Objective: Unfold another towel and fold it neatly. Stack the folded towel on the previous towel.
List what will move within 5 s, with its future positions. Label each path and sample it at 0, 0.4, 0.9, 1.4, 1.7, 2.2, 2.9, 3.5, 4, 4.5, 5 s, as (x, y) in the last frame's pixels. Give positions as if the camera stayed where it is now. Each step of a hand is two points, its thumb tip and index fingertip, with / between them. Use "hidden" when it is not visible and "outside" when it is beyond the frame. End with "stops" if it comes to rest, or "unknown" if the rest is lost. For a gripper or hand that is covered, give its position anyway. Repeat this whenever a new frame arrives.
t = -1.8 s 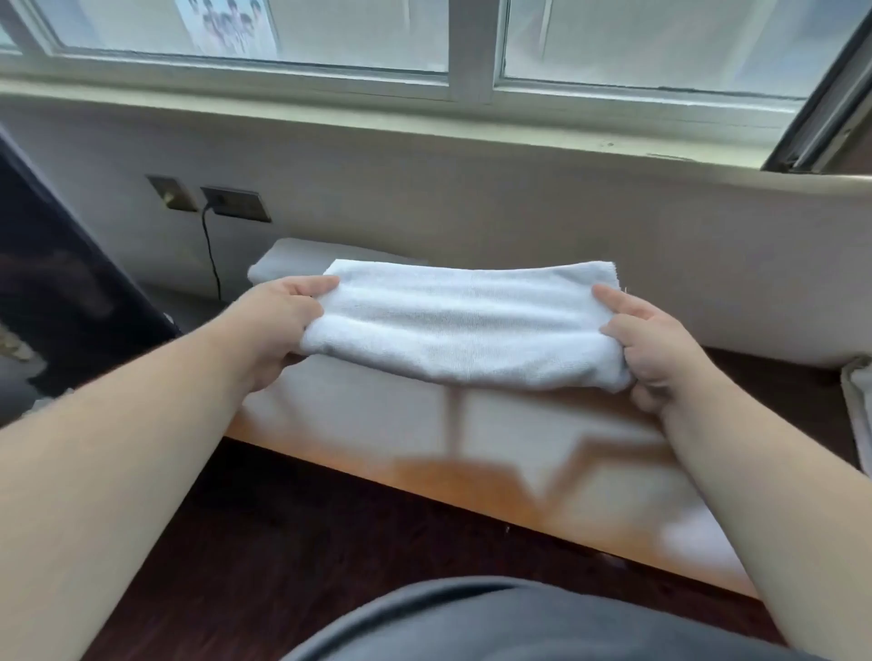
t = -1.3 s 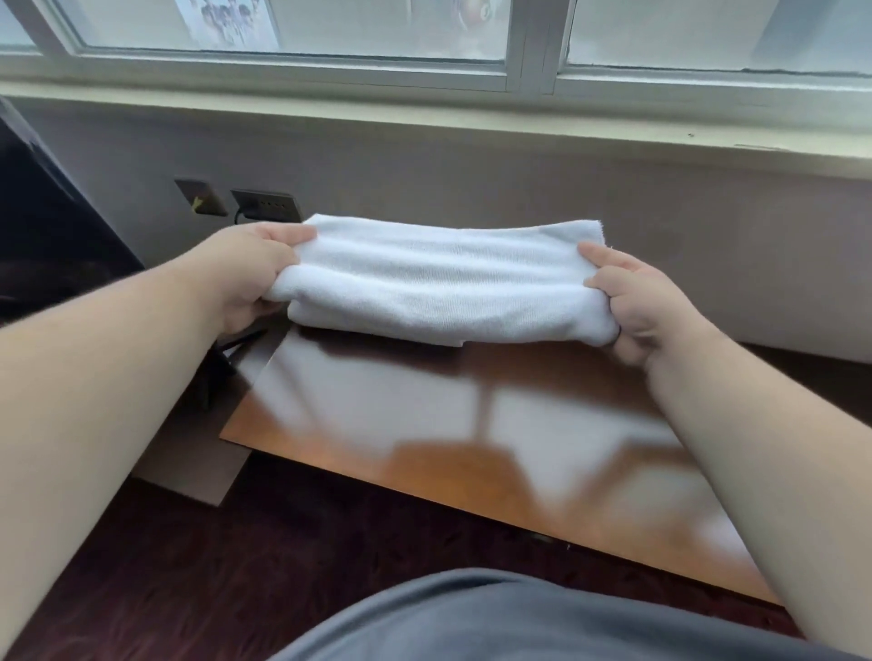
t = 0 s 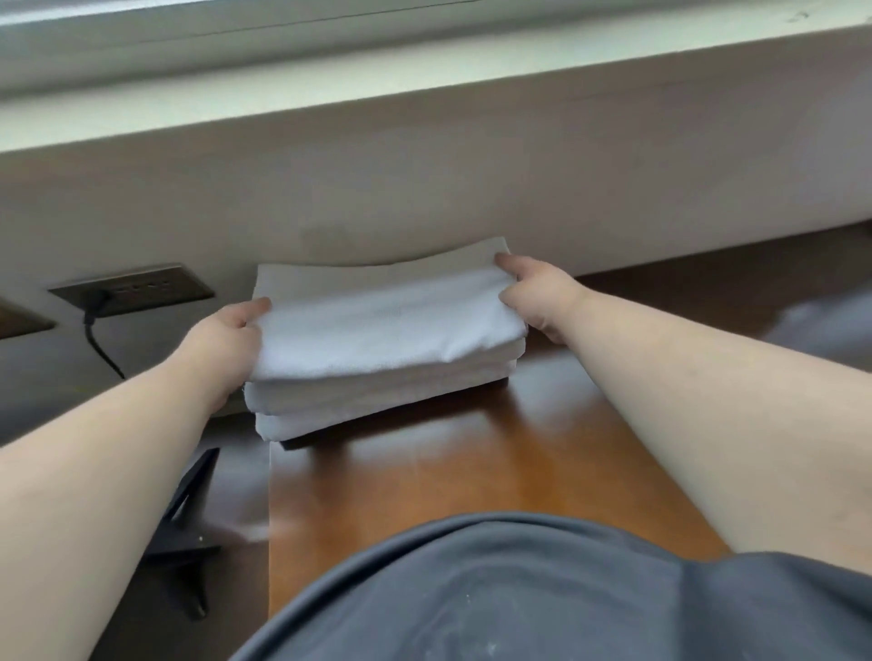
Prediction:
white towel: (387, 313) (399, 323) (402, 326) (402, 326) (402, 326) (402, 326) (402, 326) hidden hidden hidden hidden
left hand: (248, 327)/(265, 296) (274, 309)/(264, 311) (260, 320)/(257, 301) (348, 338)/(340, 303) (311, 319)/(295, 303) (356, 387)/(338, 324) (764, 194)/(744, 123) outside outside outside outside
right hand: (511, 299)/(496, 259) (504, 279)/(527, 259) (501, 310)/(517, 293) (428, 314)/(442, 275) (424, 315)/(437, 274) (437, 369)/(441, 303) outside outside outside outside outside

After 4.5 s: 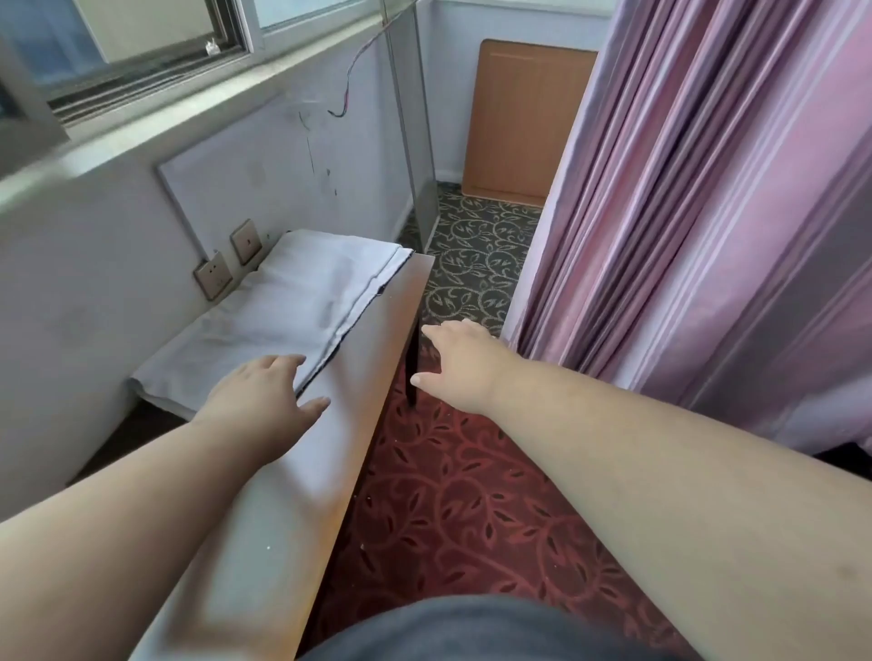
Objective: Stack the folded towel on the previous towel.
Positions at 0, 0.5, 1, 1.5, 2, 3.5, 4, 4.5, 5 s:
white towel: (279, 313) (279, 313) (279, 313) (279, 313) (279, 313) (299, 276) (246, 262) (106, 433) outside
left hand: (327, 391)/(297, 349) (359, 332)/(322, 311) (289, 347)/(246, 333) (267, 306)/(238, 303) (269, 279)/(248, 277) (231, 285)/(210, 298) (129, 240)/(118, 249) outside outside
right hand: (412, 375)/(428, 324) (423, 304)/(419, 270) (350, 305)/(335, 281) (314, 268)/(306, 255) (289, 256)/(272, 249) (309, 214)/(313, 202) (244, 197)/(255, 182) (104, 322)/(106, 304) outside

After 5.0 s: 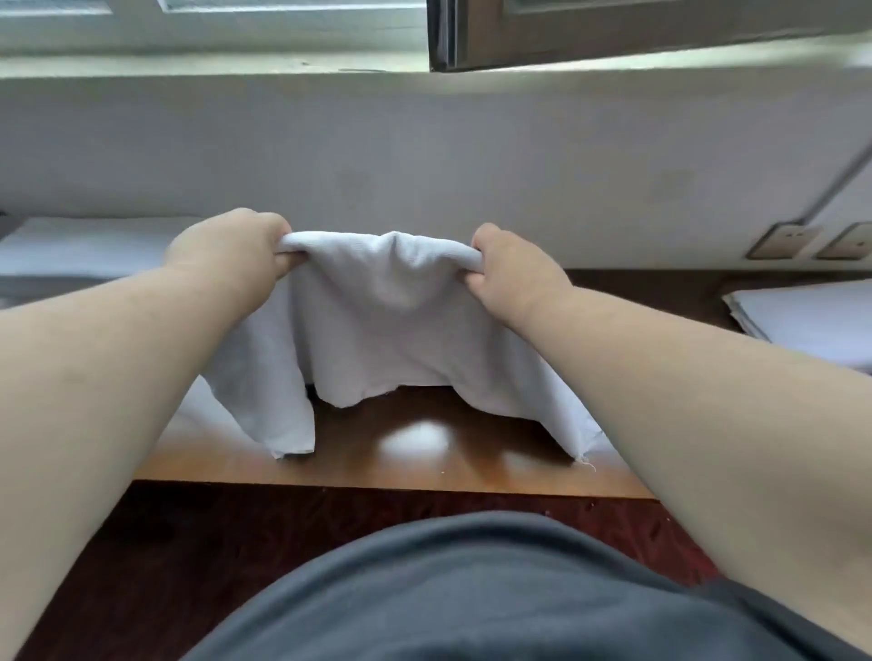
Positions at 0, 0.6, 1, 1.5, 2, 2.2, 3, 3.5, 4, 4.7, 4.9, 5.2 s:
white towel: (395, 324) (400, 367) (422, 372) (488, 365) (488, 347) (489, 357) (453, 334) (440, 339) (348, 383) (363, 383) (349, 387) (352, 330)
left hand: (299, 242)/(271, 261) (409, 336)/(412, 335) (461, 346)/(478, 313) (526, 326)/(526, 324) (551, 245)/(551, 259) (554, 234)/(547, 242) (454, 380)/(459, 352) (266, 406)/(257, 376) (245, 394)/(232, 385) (229, 409)/(230, 402) (229, 398)/(228, 398) (224, 396)/(230, 399)
right hand: (470, 273)/(481, 262) (430, 356)/(447, 330) (473, 344)/(479, 340) (533, 319)/(523, 314) (552, 389)/(548, 383) (574, 378)/(568, 372) (638, 398)/(668, 378) (373, 356)/(387, 326) (270, 305)/(263, 289) (277, 283)/(281, 272) (240, 314)/(248, 301) (234, 411)/(251, 397)

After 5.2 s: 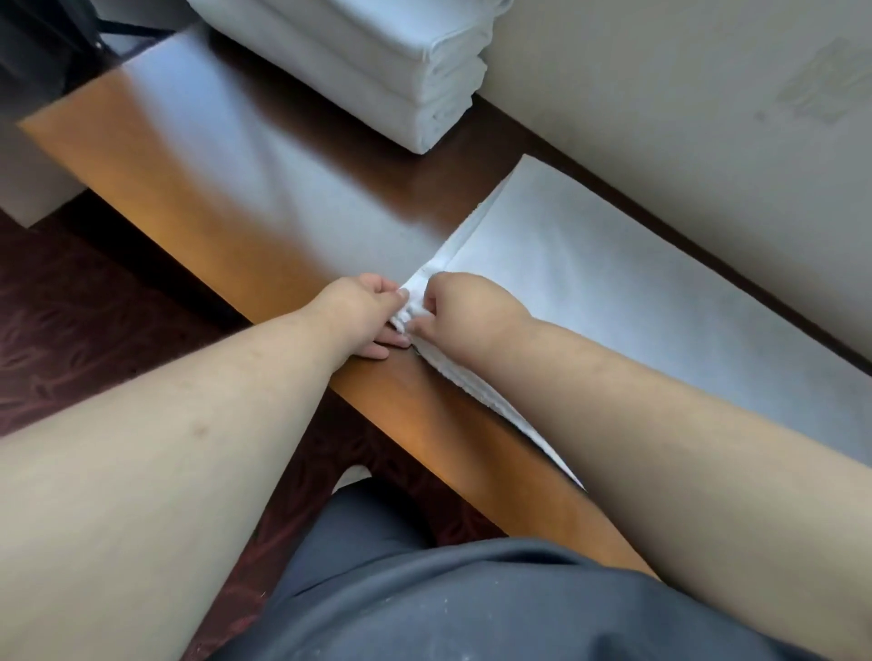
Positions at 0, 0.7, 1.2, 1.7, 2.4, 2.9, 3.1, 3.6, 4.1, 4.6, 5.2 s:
white towel: (640, 320) (758, 416) (745, 420) (798, 452) (798, 453) (731, 430) (730, 431) (711, 425) stops
left hand: (406, 288)/(406, 293) (433, 296)/(440, 264) (655, 481)/(630, 452) (698, 515)/(728, 510) (660, 434)/(675, 446) (580, 445)/(601, 436) (585, 448)/(614, 446) (573, 453)/(624, 437) (521, 416)/(531, 395) (400, 312)/(441, 314) (379, 302)/(414, 302)
right hand: (409, 318)/(433, 309) (547, 375)/(546, 351) outside/(845, 631) outside outside outside outside outside (587, 486)/(600, 454) (589, 432)/(595, 433) (574, 466)/(560, 449)

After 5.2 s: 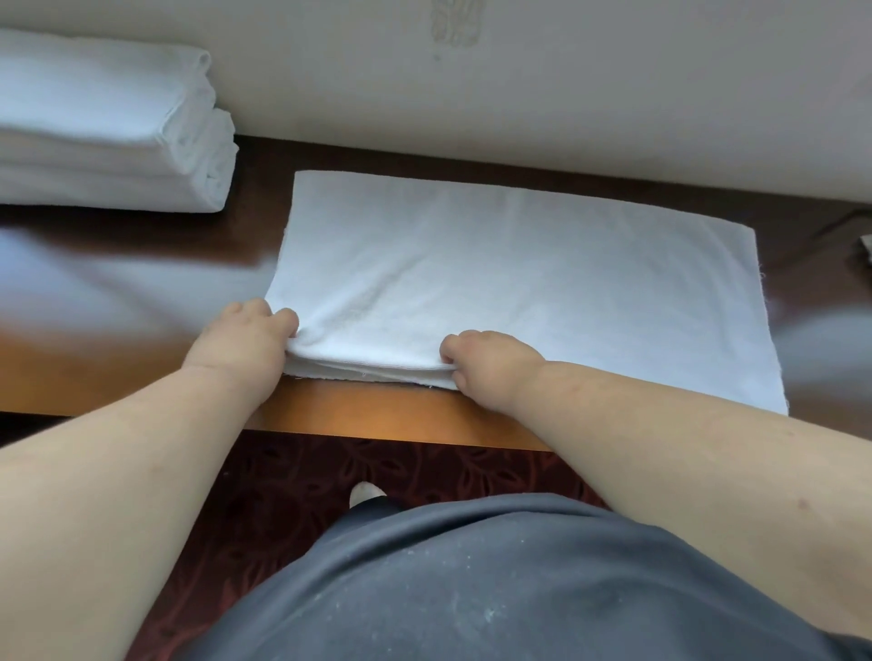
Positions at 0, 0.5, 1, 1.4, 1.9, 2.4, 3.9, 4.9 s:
white towel: (518, 284) (511, 289) (511, 289) (511, 289) (577, 270) (593, 258) (494, 233) (392, 267)
left hand: (253, 344)/(282, 327) (349, 312)/(365, 280) (351, 260)/(344, 208) (470, 281)/(497, 256) (683, 418)/(702, 387) (719, 341)/(724, 343) (518, 28)/(525, 44) (308, 180)/(305, 136)
right hand: (464, 368)/(451, 364) (461, 382)/(442, 369) (457, 394)/(443, 365) (635, 376)/(650, 345) (779, 387)/(772, 422) (781, 366)/(769, 360) (488, 337)/(526, 322) (253, 314)/(259, 317)

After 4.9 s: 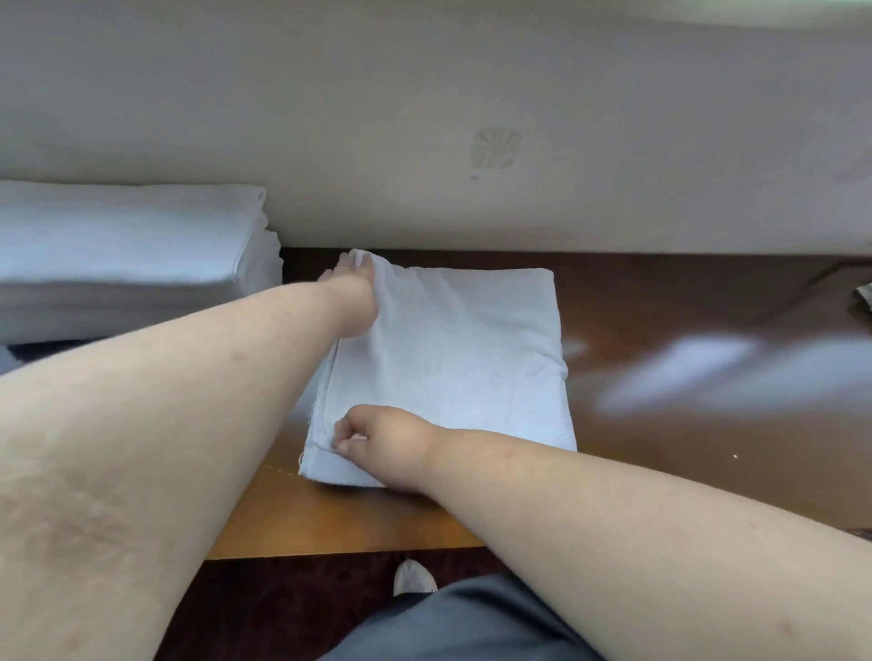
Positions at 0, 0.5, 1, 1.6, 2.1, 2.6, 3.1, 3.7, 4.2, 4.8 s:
white towel: (447, 365) (445, 374) (528, 372) (531, 383) (534, 389) (534, 389) (534, 389) (534, 389) (542, 410) (625, 450)
left hand: (366, 295)/(358, 253) (512, 483)/(505, 445) (436, 456)/(432, 405) (487, 494)/(485, 432) (472, 513)/(503, 444) (487, 508)/(509, 447) (518, 490)/(514, 431) (420, 493)/(449, 430) (427, 495)/(445, 457) (488, 467)/(489, 438)
right hand: (339, 440)/(339, 440) (525, 400)/(514, 368) (533, 480)/(546, 451) (601, 469)/(608, 441) (581, 384)/(584, 365) (552, 317)/(567, 273) (569, 469)/(555, 403) (644, 479)/(619, 428) (663, 505)/(637, 471) (759, 453)/(740, 437)

